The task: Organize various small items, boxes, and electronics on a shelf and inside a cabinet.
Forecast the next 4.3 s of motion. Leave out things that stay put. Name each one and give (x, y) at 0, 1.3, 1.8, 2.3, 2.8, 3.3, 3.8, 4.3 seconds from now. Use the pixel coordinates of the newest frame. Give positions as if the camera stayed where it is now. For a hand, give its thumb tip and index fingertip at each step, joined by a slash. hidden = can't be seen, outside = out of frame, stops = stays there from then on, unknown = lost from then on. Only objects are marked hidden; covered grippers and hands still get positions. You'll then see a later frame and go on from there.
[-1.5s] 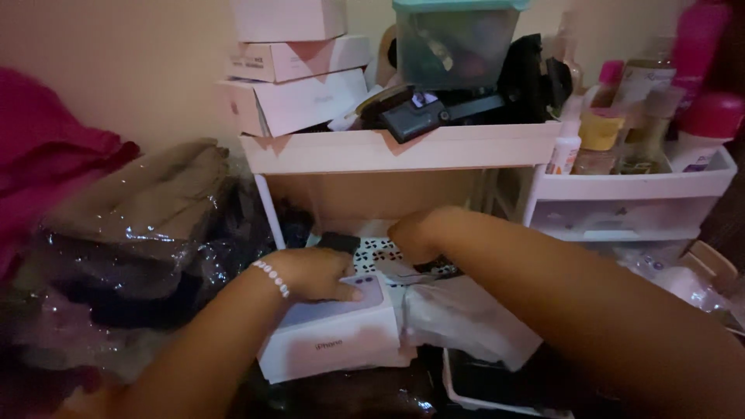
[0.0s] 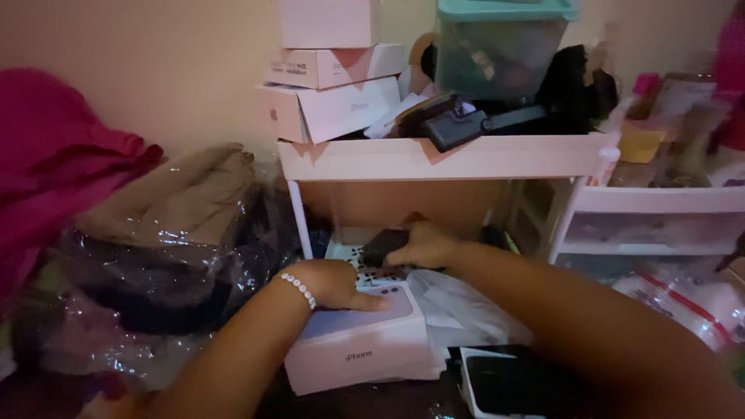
flat black square case: (384, 248) (429, 352) (423, 347) (432, 350) (416, 337) (419, 338) (420, 329) (426, 329)
jump rope with blue handles: hidden (428, 271) (428, 271) (436, 259) (415, 259) (419, 265) (406, 264) (412, 263)
left hand: (383, 312)/(342, 296) (413, 320)/(418, 293) (411, 368)/(422, 306) (416, 369)/(428, 312) (401, 360)/(414, 312) (401, 361)/(415, 314) (402, 355)/(415, 309) (409, 356)/(420, 308)
right hand: (393, 265)/(401, 241) (441, 390)/(451, 305) (443, 367)/(448, 300) (459, 270)/(460, 265) (410, 272)/(425, 263) (431, 279)/(439, 268) (429, 283)/(432, 272) (439, 279)/(438, 271)

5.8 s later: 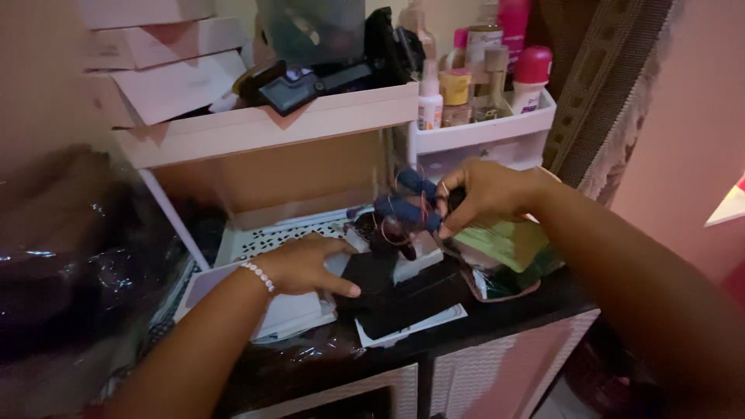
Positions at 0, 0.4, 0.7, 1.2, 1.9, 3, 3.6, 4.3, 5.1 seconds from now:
flat black square case: (368, 276) (367, 282) (368, 284) (368, 287) (367, 292) (368, 271) (368, 268) (368, 270) (353, 293)
jump rope with blue handles: (410, 207) (416, 237) (417, 237) (415, 242) (416, 249) (409, 267) stops
light green sachet: (498, 242) (504, 257) (505, 258) (503, 256) (459, 292) stops
left hand: (351, 296)/(352, 257) (353, 303)/(353, 247) (353, 307)/(362, 258) (353, 313)/(356, 268) (355, 324)/(348, 226) (357, 295)/(353, 268) (357, 295)/(355, 263) (357, 298)/(358, 260) (343, 324)/(341, 276)
right hand: (444, 233)/(449, 217) (453, 264)/(446, 248) (462, 259)/(443, 221) (452, 244)/(452, 235) (471, 242)/(449, 221) (367, 234)/(358, 232) (389, 244)/(380, 241) (382, 241)/(374, 236) (367, 221)/(360, 208)

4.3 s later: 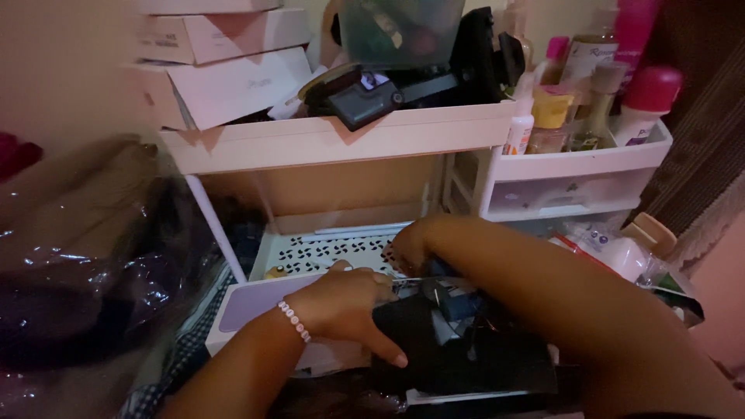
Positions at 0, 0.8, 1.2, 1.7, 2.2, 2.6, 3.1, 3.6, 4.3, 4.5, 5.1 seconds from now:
flat black square case: (405, 328) (395, 373) (391, 401) (405, 390) (389, 390) (380, 400) (377, 412) (383, 415) (396, 395) (398, 373) (408, 335)
round black pouch: hidden (436, 253) (428, 229) (420, 206) (459, 250) (516, 314) (543, 332) (550, 314) (548, 311) (548, 311) hidden
thin white rod: hidden (316, 248) (289, 271) (324, 267) (339, 298) stops
left hand: (393, 369)/(390, 309) (378, 407)/(371, 332) outside/(367, 351) outside/(381, 346) outside/(370, 360) outside/(360, 356) outside/(357, 365) outside/(359, 366) outside/(374, 359) (380, 417)/(376, 351) (400, 383)/(411, 302)
right hand: (411, 279)/(401, 270) (412, 272)/(402, 252) (387, 258)/(377, 245) (381, 249)/(376, 236) (382, 263)/(377, 255) (503, 330)/(477, 307) (528, 305)/(522, 283) (563, 287)/(550, 268) (532, 267)/(514, 259) (439, 283)/(423, 281) (385, 306)/(350, 308)

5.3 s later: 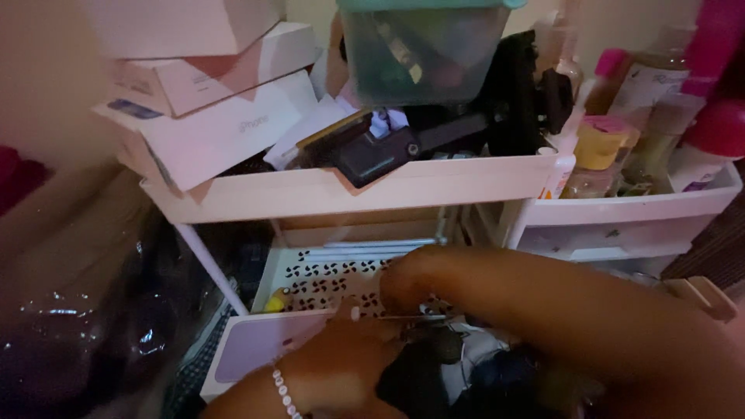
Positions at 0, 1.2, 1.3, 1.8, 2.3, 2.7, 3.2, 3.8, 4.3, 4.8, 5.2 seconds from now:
purple and white iPhone box: (289, 356) (289, 356) (289, 356) (289, 356) (289, 356) (289, 356) (289, 356) (268, 330) (301, 331) (297, 328) (299, 319)
flat black square case: (413, 379) (405, 375) (405, 376) (400, 377) (425, 391) outside outside stops
thin white rod: (372, 246) (372, 246) (372, 246) (372, 246) (372, 246) (372, 246) (372, 246) (372, 246) (372, 246) (372, 389) hidden
left hand: outside/(418, 329) outside/(425, 329) outside/(428, 337) outside/(416, 332) outside/(387, 368) outside/(404, 388) outside outside/(305, 415) outside/(303, 356) outside/(293, 346) outside/(297, 352)
right hand: (390, 326)/(353, 326) (436, 373)/(408, 371) (435, 375)/(409, 373) (387, 323)/(367, 324) (375, 321)/(361, 323) (422, 296)/(410, 287) (484, 339)/(455, 340) (451, 344)/(432, 318) (395, 265)/(380, 259) (431, 298)/(412, 294) (441, 269)/(418, 270)

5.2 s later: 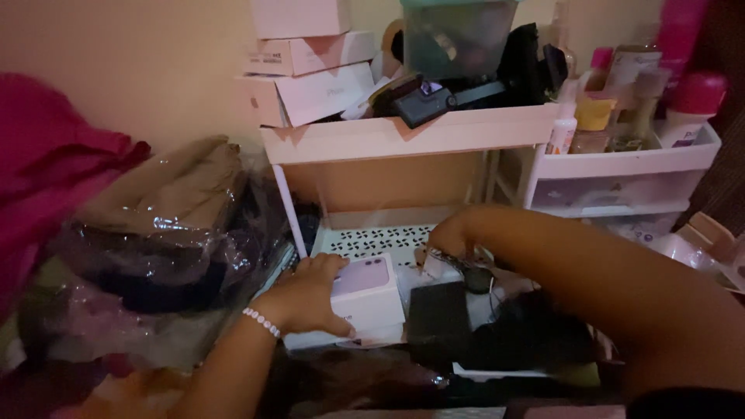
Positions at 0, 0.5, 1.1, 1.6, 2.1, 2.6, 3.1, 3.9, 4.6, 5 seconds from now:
purple and white iPhone box: (346, 297) (347, 282) (334, 274) (324, 272) (314, 234) (291, 280) (280, 327) (364, 343) (371, 349) (364, 345)
left hand: (345, 339)/(342, 262) (358, 312)/(345, 261) (314, 306)/(289, 280) (313, 348)/(283, 295) (306, 316)/(328, 261) outside/(282, 320) outside/(284, 390) outside/(385, 412) outside/(397, 410) outside
right hand: (452, 238)/(436, 242) (463, 250)/(452, 253) (418, 259)/(405, 237) (411, 354)/(391, 257) (451, 363)/(430, 227) outside/(409, 313) outside/(376, 414) outside outside outside/(536, 396)

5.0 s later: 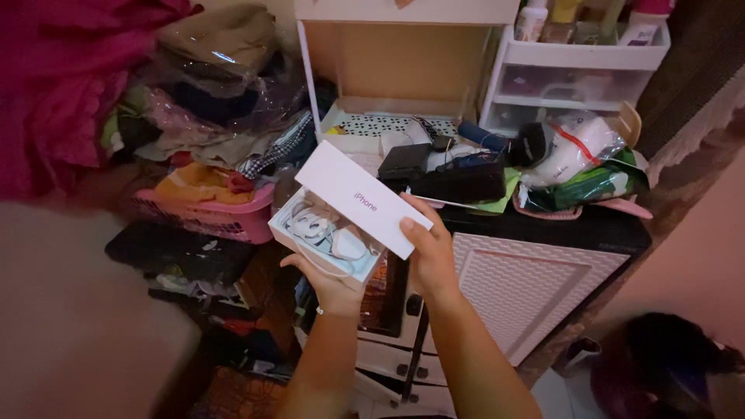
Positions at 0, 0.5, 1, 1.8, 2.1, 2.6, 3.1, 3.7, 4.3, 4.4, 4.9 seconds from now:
purple and white iPhone box: (343, 219) (354, 226) (362, 242) (341, 229) (337, 222) (340, 224) (336, 225) (319, 214) (302, 157) (300, 150) (305, 139)
left hand: (279, 259)/(315, 213) (297, 265)/(326, 227) (302, 254)/(327, 222) (301, 256)/(317, 224) (298, 249)/(318, 220) (326, 242)/(324, 215) (309, 239)/(321, 219) (305, 222)/(305, 202) (289, 175)/(288, 151) (287, 166)/(292, 145) (267, 140)/(297, 129)
right hand: (402, 225)/(403, 198) (429, 219)/(408, 206) (406, 300)/(420, 241) (367, 271)/(378, 222) (362, 268)/(374, 219) (379, 269)/(378, 216) (369, 224)/(357, 223) (346, 221)/(338, 210) (326, 161)/(323, 162) (321, 152)/(327, 143) (306, 166)/(318, 125)

